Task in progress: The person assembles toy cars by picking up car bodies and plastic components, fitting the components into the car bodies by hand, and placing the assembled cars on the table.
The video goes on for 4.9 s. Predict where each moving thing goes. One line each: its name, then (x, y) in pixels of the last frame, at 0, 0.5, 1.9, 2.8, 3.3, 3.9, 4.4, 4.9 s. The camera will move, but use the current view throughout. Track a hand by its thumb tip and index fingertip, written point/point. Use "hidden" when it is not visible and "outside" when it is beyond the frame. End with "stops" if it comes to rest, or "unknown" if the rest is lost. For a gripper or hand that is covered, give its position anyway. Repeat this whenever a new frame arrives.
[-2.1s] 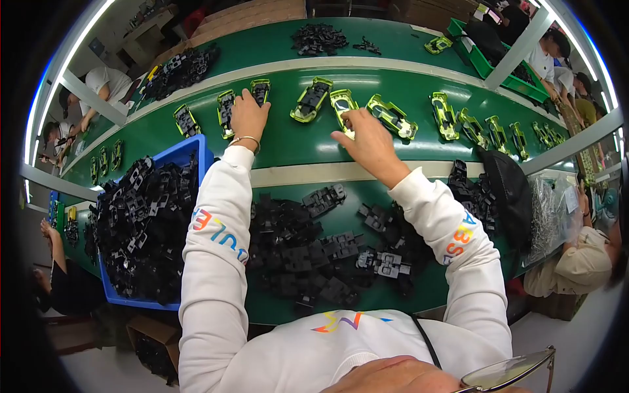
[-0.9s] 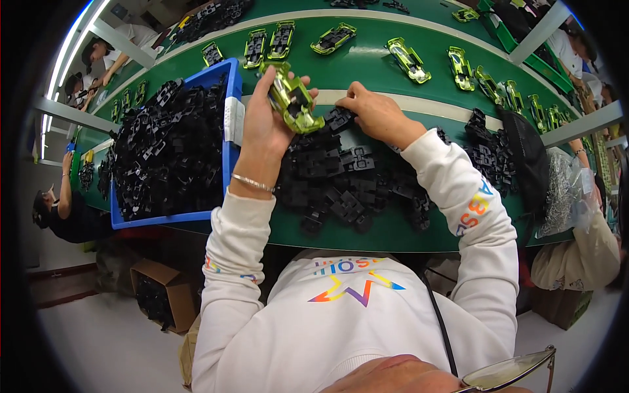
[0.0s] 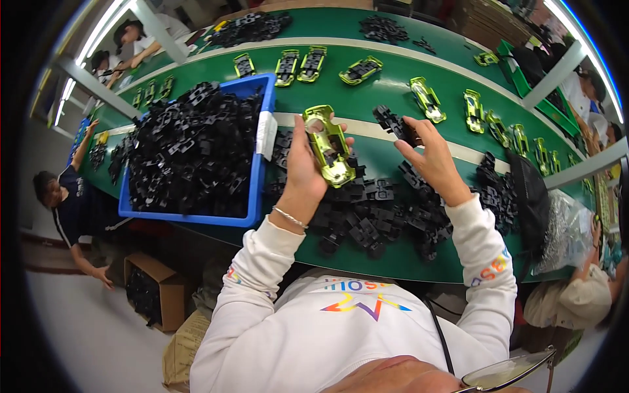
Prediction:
lime green toy car body: (361, 70) (361, 70) (361, 70) (361, 70) (345, 64) (326, 62) (307, 66) (307, 66)
lime green toy car body: (328, 146) (333, 149) (343, 142) (377, 106) (363, 75) (348, 70) stops
lime green toy car body: (428, 99) (428, 99) (428, 99) (428, 99) (428, 99) (407, 85) (396, 124) (367, 163)
black plastic car interior: (396, 126) (337, 143) (341, 137) (376, 104) (363, 73) (348, 69) stops
black plastic car interior: hidden hidden hidden hidden hidden (415, 176) (415, 176) (390, 151)
left hand: (294, 118)/(331, 114) (296, 124)/(336, 113) (340, 131)/(342, 107) (371, 94)/(363, 107) (344, 77)/(331, 60) (336, 75)/(319, 58) (361, 79)/(370, 92) (316, 123)/(344, 128)
right hand: (397, 147)/(403, 121) (341, 172)/(354, 130) (353, 152)/(348, 150) (375, 105)/(370, 119) (364, 76)/(362, 85) (397, 105)/(412, 96) (402, 141)/(410, 125) (398, 157)/(389, 145)

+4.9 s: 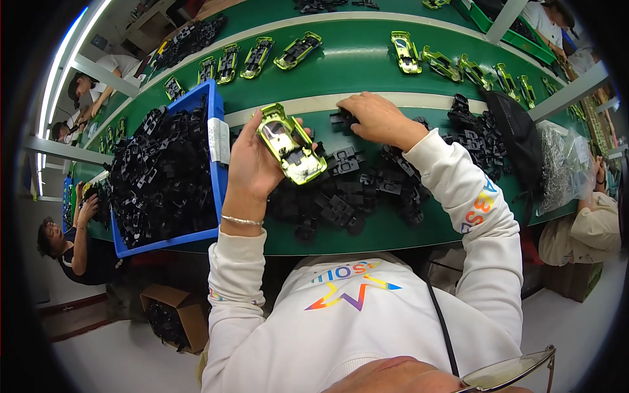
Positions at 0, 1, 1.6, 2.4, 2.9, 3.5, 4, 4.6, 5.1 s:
lime green toy car body: (298, 50) (298, 50) (298, 50) (298, 50) (298, 50) (298, 50) (298, 50) (298, 50) (273, 54)
lime green toy car body: (290, 143) (273, 138) (278, 137) (291, 129) (298, 112) (307, 86) (316, 48) (308, 48) (306, 49)
black plastic car interior: (298, 49) (298, 49) (298, 49) (298, 49) (298, 49) (298, 49) (298, 49) (298, 49) (275, 51)
black plastic car interior: (347, 119) (269, 134) (274, 131) (288, 124) (294, 105) (304, 82) (315, 45) (307, 46) (306, 48)
left hand: (257, 114)/(285, 110) (235, 121)/(267, 100) (234, 115)/(276, 91) (288, 115)/(268, 91) (310, 108)/(303, 90) (318, 84)/(311, 69) (312, 66)/(281, 61) (302, 74)/(291, 67) (284, 67)/(281, 52)
right hand: (360, 123)/(348, 113) (295, 159)/(286, 113) (300, 162)/(297, 113) (312, 132)/(306, 97) (315, 115)/(311, 104) (320, 97)/(313, 95) (320, 57)/(319, 59) (313, 51)/(321, 53) (310, 51)/(318, 59)

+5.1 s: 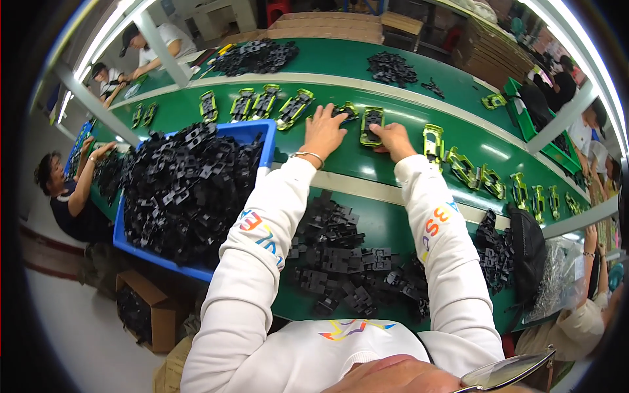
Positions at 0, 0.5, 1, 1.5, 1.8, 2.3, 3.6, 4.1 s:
lime green toy car body: (336, 115) (332, 110) (319, 126) stops
lime green toy car body: (433, 145) (429, 132) (415, 143) (351, 212) (345, 227) (343, 224) (363, 242) (357, 247)
black plastic car interior: (339, 113) (335, 107) (326, 132) stops
black plastic car interior: hidden hidden hidden (439, 250) (431, 242) (422, 236) (359, 223) (352, 226)
left hand: (341, 131)/(343, 115) (335, 123)/(331, 104) (365, 143)/(350, 129) (308, 154)/(344, 155) (307, 175)/(337, 174) (312, 180)/(342, 174) (323, 197)/(352, 189) (343, 204)/(349, 193)
right hand: (369, 124)/(374, 134) (392, 135)/(408, 123) (401, 146)/(420, 131) (431, 236)/(439, 214) (421, 249)/(438, 230) (420, 244)/(430, 224) (355, 245)/(366, 211) (362, 239)/(360, 215)

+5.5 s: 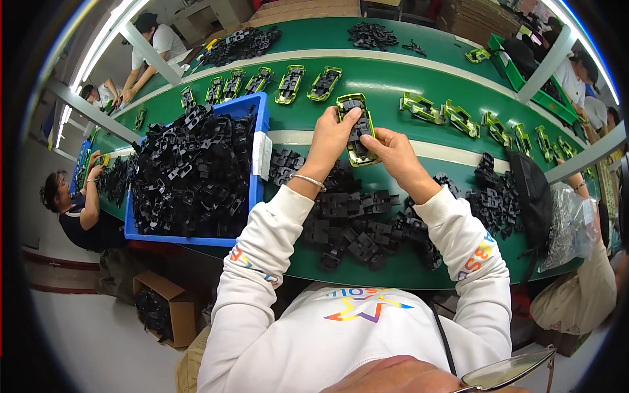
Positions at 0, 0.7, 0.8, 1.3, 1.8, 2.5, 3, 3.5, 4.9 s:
lime green toy car body: (358, 129) (353, 79) (350, 80) (343, 87) stops
lime green toy car body: (421, 107) (421, 107) (421, 107) (416, 100) (351, 127) (315, 162) (345, 163) (337, 167) (353, 173)
black plastic car interior: (357, 125) (353, 79) (351, 80) (343, 85) stops
black plastic car interior: hidden hidden hidden hidden hidden (409, 187) (369, 158) (347, 154) (345, 157)
left hand: (358, 111)/(352, 117) (349, 148)/(335, 123) (342, 152)/(330, 127) (332, 156)/(327, 136) (328, 123)/(343, 119) (285, 137)/(313, 134) (314, 139)/(346, 129) (310, 143)/(346, 135) (331, 157)/(354, 148)
right hand: (363, 137)/(358, 141) (354, 88)/(359, 89) (353, 88)/(357, 90) (395, 111)/(404, 91) (348, 148)/(346, 109) (425, 201)/(413, 172) (377, 185)/(384, 144) (349, 183)/(364, 141) (365, 199)/(367, 155)

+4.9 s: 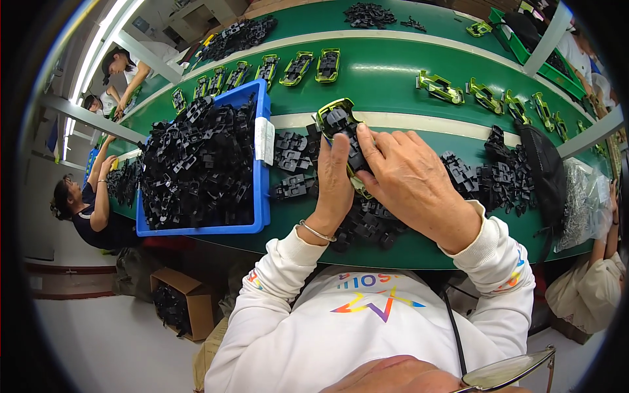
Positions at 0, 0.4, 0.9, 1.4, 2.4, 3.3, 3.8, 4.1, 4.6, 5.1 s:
lime green toy car body: (346, 145) (352, 146) (358, 133) (352, 125) (349, 66) (334, 68) stops
lime green toy car body: (439, 87) (439, 87) (439, 87) (439, 87) (439, 87) (348, 130) (329, 138) (318, 142) (326, 142) (324, 147)
black plastic car interior: (344, 135) (350, 139) (355, 126) (349, 117) (349, 63) (334, 67) stops
black plastic car interior: hidden hidden hidden hidden hidden (392, 160) (399, 152) (409, 130) (338, 134) (333, 142)
left hand: (328, 135)/(353, 126) (344, 132)/(346, 115) (361, 133)/(357, 112) (361, 119)/(351, 108) (311, 132)/(313, 120) (320, 115)/(345, 113) unknown
right hand: (367, 175)/(364, 130) (374, 155)/(370, 123) (369, 135)/(363, 150) (363, 136)/(361, 141) (351, 72)/(364, 79) (371, 132)/(365, 110) (415, 153)/(398, 135) (417, 140)/(415, 120) (345, 153)/(348, 113) (343, 166)/(349, 124)

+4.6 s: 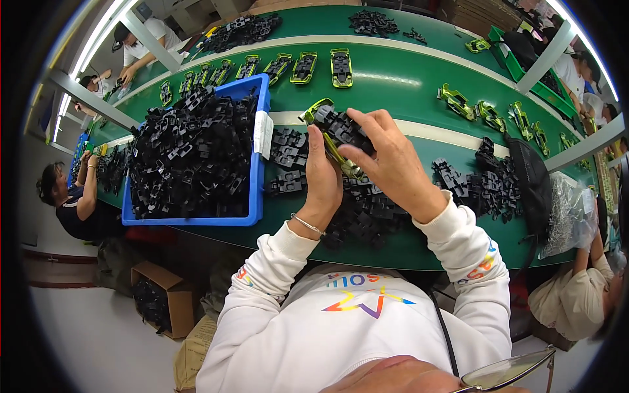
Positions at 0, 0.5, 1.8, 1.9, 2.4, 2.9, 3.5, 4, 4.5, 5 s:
lime green toy car body: (332, 138) (331, 143) (335, 149) (337, 152) (333, 142) (343, 141) (349, 140) (349, 138) (350, 126) (354, 87)
black plastic car interior: (345, 131) (339, 137) (339, 139) (341, 141) (335, 137) (345, 135) (352, 134) (350, 131) (347, 116) (347, 78)
left hand: (308, 128)/(339, 116) (304, 130)/(339, 121) (314, 132)/(343, 127) (327, 134)/(343, 127) (332, 132)/(332, 117) (353, 140)/(346, 118) (355, 141)/(350, 132) (345, 129)/(349, 125) (340, 114)/(345, 118) (317, 120)/(308, 109)
right hand: (348, 150)/(355, 112) (346, 162)/(355, 123) (353, 167)/(358, 131) (360, 168)/(360, 134) (359, 156)/(357, 125) (358, 131)/(351, 148) (361, 149)/(358, 142) (358, 146)/(357, 139) (354, 127)/(351, 125) (350, 82)/(353, 84)

